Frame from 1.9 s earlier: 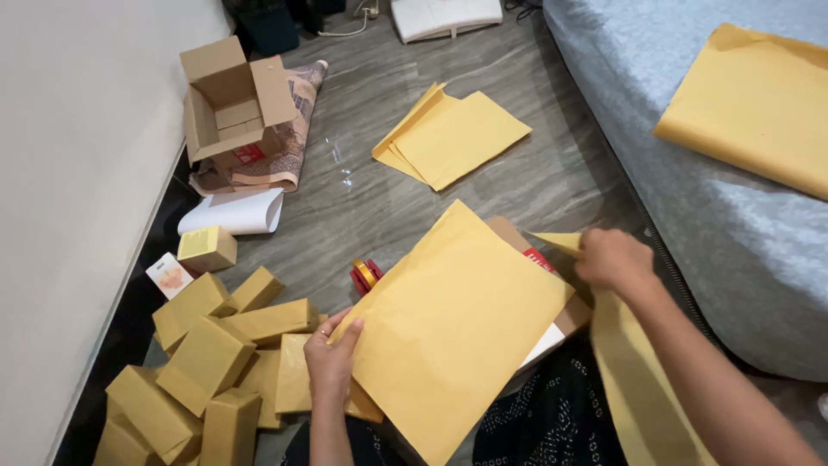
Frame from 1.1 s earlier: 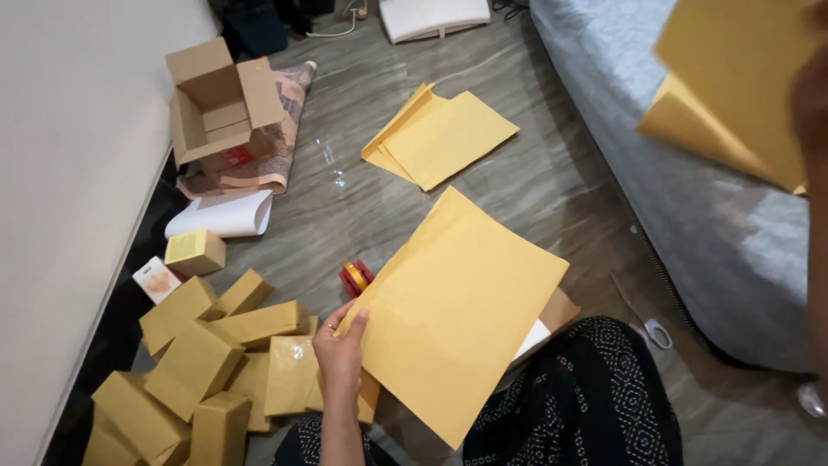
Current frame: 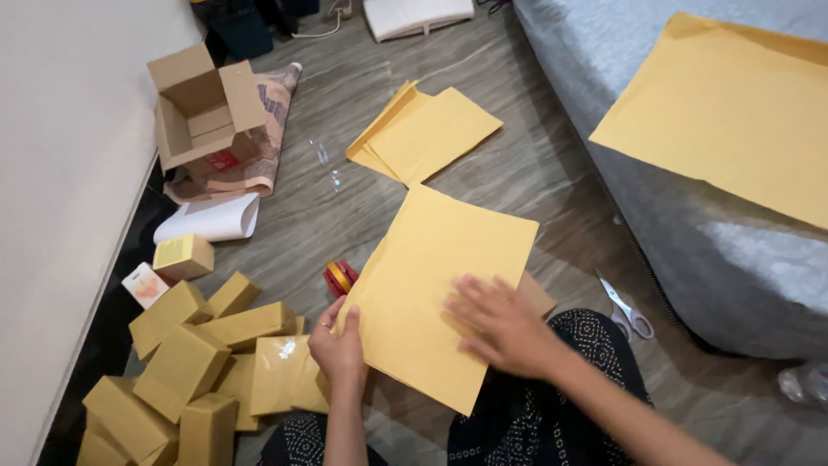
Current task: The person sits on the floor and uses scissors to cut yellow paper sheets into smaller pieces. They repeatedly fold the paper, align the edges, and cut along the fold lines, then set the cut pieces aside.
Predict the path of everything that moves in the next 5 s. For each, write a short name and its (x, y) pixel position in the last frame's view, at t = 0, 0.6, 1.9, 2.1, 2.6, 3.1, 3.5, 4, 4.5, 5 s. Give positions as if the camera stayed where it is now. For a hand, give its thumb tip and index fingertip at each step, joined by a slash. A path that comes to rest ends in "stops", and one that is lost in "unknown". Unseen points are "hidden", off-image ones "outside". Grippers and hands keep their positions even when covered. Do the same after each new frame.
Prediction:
yellow paper sheet with centre crease: (437, 291) (434, 290) (439, 281) (436, 279) (426, 283) (442, 285) (403, 262) (408, 266) (413, 254) (463, 232)
scissors with lavender handles: (625, 308) (625, 308) (625, 308) (625, 308) (625, 308) (614, 292) (621, 311) (638, 319) (630, 317) (651, 338)
left hand: (353, 307)/(345, 298) (320, 326)/(332, 319) (345, 318)/(336, 314) (426, 354)/(412, 341) (439, 379)/(415, 364) (360, 303)/(316, 287) (344, 307)/(328, 304) (341, 305)/(324, 307) (373, 292)/(353, 277) (426, 161)/(409, 157)
right hand: (468, 336)/(457, 297) (452, 363)/(440, 303) (438, 348)/(429, 297) (429, 342)/(423, 293) (471, 274)/(474, 230) (608, 304)/(616, 295) (629, 334)/(629, 319) (633, 341)/(650, 322) (625, 332)/(635, 312) (483, 253)/(547, 240)

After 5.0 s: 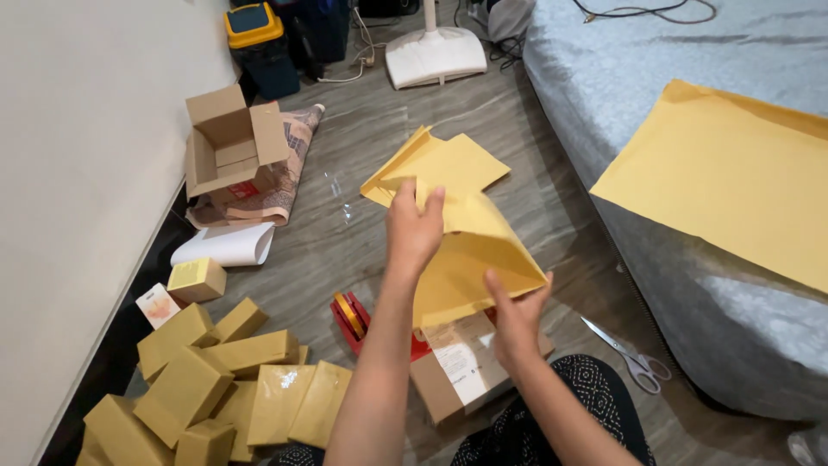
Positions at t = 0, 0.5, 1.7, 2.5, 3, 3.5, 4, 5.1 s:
yellow paper sheet with centre crease: (468, 256) (430, 236) (433, 292) (438, 312) (442, 314) (444, 317) (440, 311) (442, 306)
scissors with lavender handles: (630, 359) (630, 359) (623, 357) (620, 362) (524, 451) (511, 425) (499, 412) (493, 402)
left hand: (437, 189)/(422, 185) (353, 314)/(346, 309) (446, 356)/(442, 322) (470, 398)/(457, 355) (462, 394)/(460, 382) (456, 394)/(457, 389) stops
right hand: (486, 278)/(548, 269) (557, 271)/(531, 246) (640, 384)/(636, 364) (622, 395)/(615, 365) outside (520, 438)/(505, 437) (501, 426)/(494, 424) (495, 422)/(491, 414)

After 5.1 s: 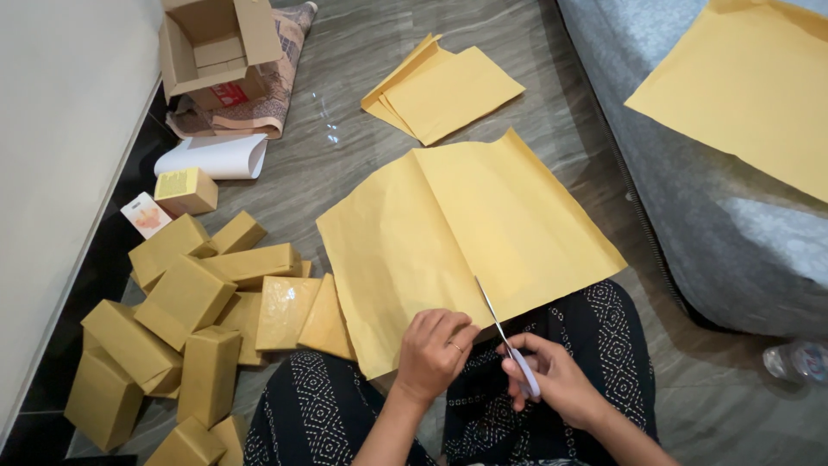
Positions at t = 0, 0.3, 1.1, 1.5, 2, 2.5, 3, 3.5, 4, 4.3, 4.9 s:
yellow paper sheet with centre crease: (459, 243) (460, 244) (467, 244) (468, 246) (470, 248) (471, 248) (472, 252) stops
scissors with lavender handles: (506, 342) (505, 342) (506, 336) (504, 333) (504, 331) (500, 323) (500, 324) (496, 319) (492, 317) (487, 306) (486, 300)
left hand: (474, 337)/(474, 329) (446, 268)/(454, 246) (463, 251)/(465, 223) (465, 256)/(467, 227) (458, 253)/(462, 227) (459, 252)/(462, 227) (461, 255)/(464, 230) (444, 256)/(457, 225) (441, 253)/(446, 221) stops
right hand: (504, 361)/(498, 354) (504, 361)/(498, 355) (506, 356)/(500, 352) (505, 351)/(497, 349) (505, 348)/(517, 347) (499, 340)/(521, 348) (499, 340)/(518, 350) (497, 335)/(508, 347) (492, 336)/(514, 343) (486, 325)/(512, 333) (484, 319)/(512, 325)

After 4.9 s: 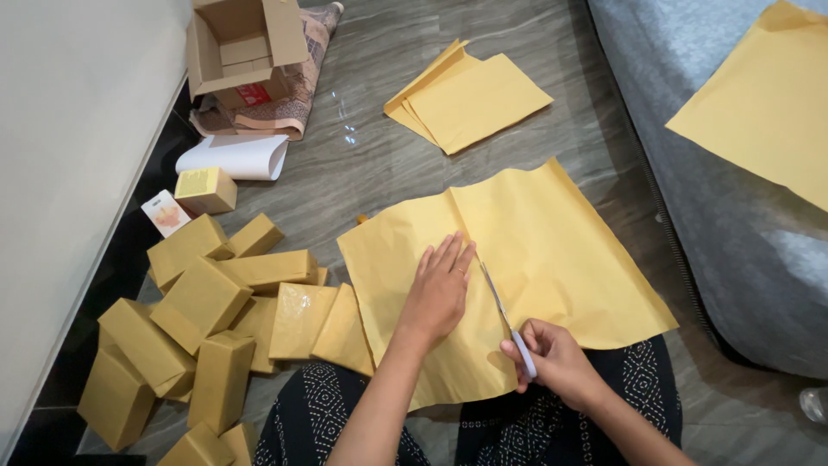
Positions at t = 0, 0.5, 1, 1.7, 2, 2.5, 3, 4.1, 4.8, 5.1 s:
yellow paper sheet with centre crease: (498, 278) (516, 302) (518, 297) (516, 296) (516, 296) (515, 292) (523, 310) stops
scissors with lavender handles: (508, 324) (527, 341) (516, 327) (513, 322) (513, 322) (505, 306) (510, 320) (495, 298) (486, 284) (483, 278)
left hand: (466, 275)/(471, 244) (475, 290)/(481, 258) (462, 268)/(475, 242) (460, 264)/(471, 235) (461, 262)/(470, 233) (462, 263)/(468, 231) (466, 275)/(473, 244) (466, 272)/(459, 236) stops
right hand: (505, 343)/(535, 351) (532, 345)/(533, 366) (512, 343)/(530, 354) (511, 340)/(535, 347) (510, 341)/(535, 347) (502, 323)/(532, 328) (505, 339)/(539, 345) (486, 308)/(521, 316) (478, 300)/(516, 302) (474, 293)/(513, 295)

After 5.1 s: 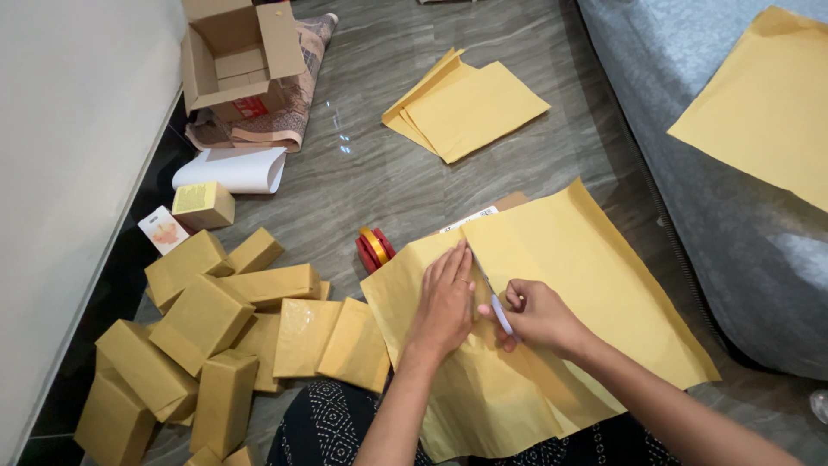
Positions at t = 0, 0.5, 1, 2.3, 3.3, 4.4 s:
yellow paper sheet with centre crease: (533, 320) (535, 319) (535, 320) (577, 312) (625, 250) (449, 230)
yellow paper half-sheet: hidden hidden hidden (441, 355) (428, 263) (422, 246)
scissors with lavender handles: (492, 293) (489, 286) (489, 281) (678, 270) (691, 351) (691, 351)
left hand: (470, 284)/(465, 247) (471, 285)/(467, 247) (470, 285)/(467, 247) (495, 331)/(425, 291) (348, 259)/(380, 230) (384, 256)/(397, 236)
right hand: (482, 307)/(521, 308) (478, 301)/(520, 301) (476, 298)/(516, 294) (664, 289)/(695, 276) (696, 243)/(692, 226) (490, 297)/(509, 293)

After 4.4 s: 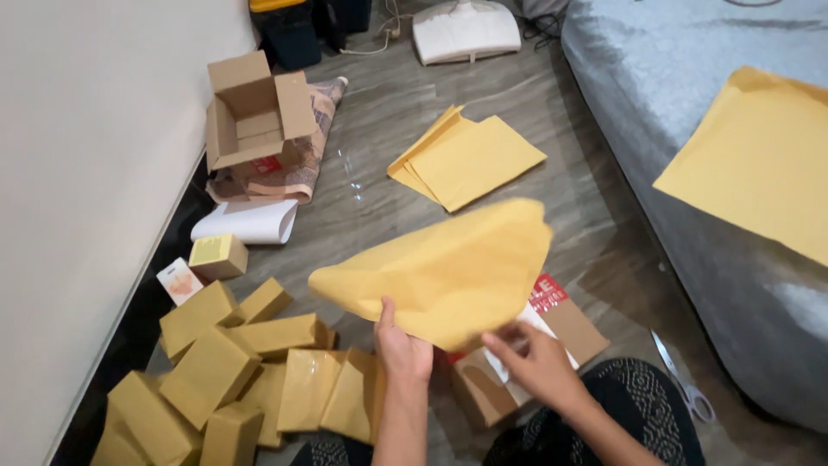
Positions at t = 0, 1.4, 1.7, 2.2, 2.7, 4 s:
yellow paper sheet with centre crease: (446, 272) (470, 211) stops
large yellow paper sheet: (757, 158) (757, 158) (731, 196) (699, 221) (479, 352) (474, 366)
left hand: (385, 298)/(397, 278) (472, 268)/(461, 252) (426, 290)/(414, 272) (393, 327)/(386, 311) (320, 353)/(377, 338) (382, 306)/(379, 303)
right hand: (486, 336)/(505, 332) (566, 257)/(583, 229) (660, 236)/(665, 225) (596, 272)/(598, 262) outside/(455, 449) (572, 385)/(566, 388)

